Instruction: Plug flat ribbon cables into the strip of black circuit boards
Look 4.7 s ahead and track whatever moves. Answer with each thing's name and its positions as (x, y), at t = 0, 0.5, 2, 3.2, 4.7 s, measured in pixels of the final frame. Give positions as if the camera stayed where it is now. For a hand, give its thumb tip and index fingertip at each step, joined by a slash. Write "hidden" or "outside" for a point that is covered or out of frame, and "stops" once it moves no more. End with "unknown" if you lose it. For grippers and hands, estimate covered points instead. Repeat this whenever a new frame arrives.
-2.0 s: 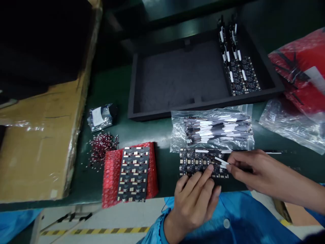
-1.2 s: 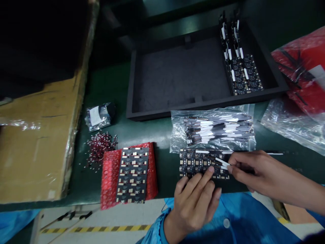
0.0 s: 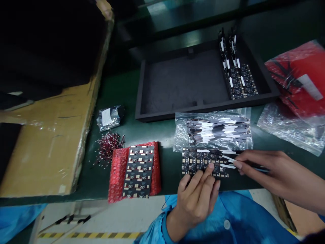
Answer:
few black-and-white flat ribbon cables: (244, 165) (245, 162) (227, 166) (234, 162) (223, 168)
left hand: (218, 184)/(215, 179) (218, 194)/(215, 186) (211, 184)/(209, 178) (211, 185)/(206, 180) (202, 188)/(200, 183)
right hand: (238, 165)/(234, 167) (235, 165)/(234, 165) (218, 166)/(222, 174) (228, 166)/(226, 164) (215, 166)/(217, 173)

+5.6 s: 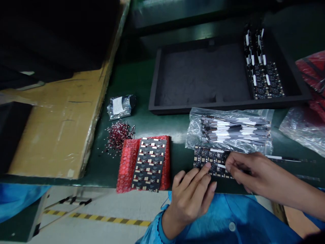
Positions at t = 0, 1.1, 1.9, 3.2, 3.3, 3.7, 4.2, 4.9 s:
few black-and-white flat ribbon cables: (238, 170) (239, 171) (240, 171) (245, 170) stops
left hand: (214, 183)/(214, 178) (218, 189)/(215, 182) (215, 184)/(212, 178) stops
right hand: (228, 168)/(232, 176) (227, 169)/(230, 177) (228, 173)/(225, 176) (234, 136)/(232, 138) (234, 137)/(232, 139) (234, 136)/(233, 139) (234, 137)/(227, 141) (232, 134)/(227, 135)

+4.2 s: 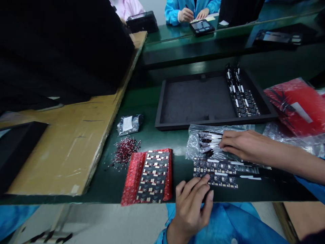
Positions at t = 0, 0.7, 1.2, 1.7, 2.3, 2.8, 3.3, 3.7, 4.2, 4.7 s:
bunch of black-and-white flat ribbon cables: (227, 145) (227, 145) (225, 143) (234, 121) (231, 143) (232, 156) (232, 169) (224, 172) stops
left hand: (211, 193)/(210, 188) (211, 193)/(210, 188) (210, 193)/(210, 188) (211, 192)/(210, 188) (209, 192)/(210, 188) (203, 192)/(203, 188) (204, 197)/(202, 191) (203, 194)/(201, 189) (206, 195)/(204, 190) (207, 190)/(204, 185)
right hand: (225, 148)/(220, 151) (223, 145)/(220, 146) (224, 143)/(219, 143) (233, 120)/(227, 119) (224, 146)/(228, 148) (228, 161)/(226, 157) (225, 177)/(235, 178) (216, 187)/(227, 182) (217, 184)/(226, 183) (217, 182)/(227, 185)

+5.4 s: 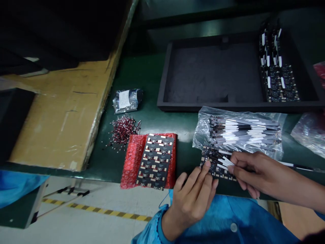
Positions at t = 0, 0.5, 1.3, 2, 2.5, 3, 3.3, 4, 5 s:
bunch of black-and-white flat ribbon cables: (237, 167) (238, 169) (238, 167) (241, 169) (268, 163) (303, 155) (303, 156) (293, 150) (241, 135)
left hand: (216, 182)/(215, 177) (217, 182)/(213, 176) (216, 188)/(215, 177) (214, 182)/(212, 177) (215, 185)/(217, 175) (218, 187)/(220, 175) (220, 195)/(225, 183) (222, 187)/(225, 174) (221, 176)/(220, 159)
right hand: (225, 172)/(238, 180) (227, 179)/(237, 179) (227, 178)/(235, 177) (234, 174)/(242, 179) unknown

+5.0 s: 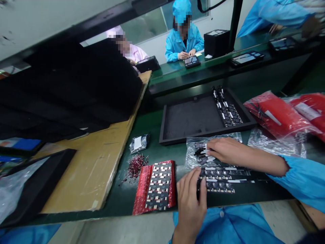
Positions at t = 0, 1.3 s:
strip of black circuit boards: (215, 180) (226, 200)
few black-and-white flat ribbon cables: (238, 181) (248, 188)
left hand: (204, 183)/(201, 170) (213, 243)/(222, 230)
right hand: (207, 152)/(212, 155) (244, 216)/(237, 228)

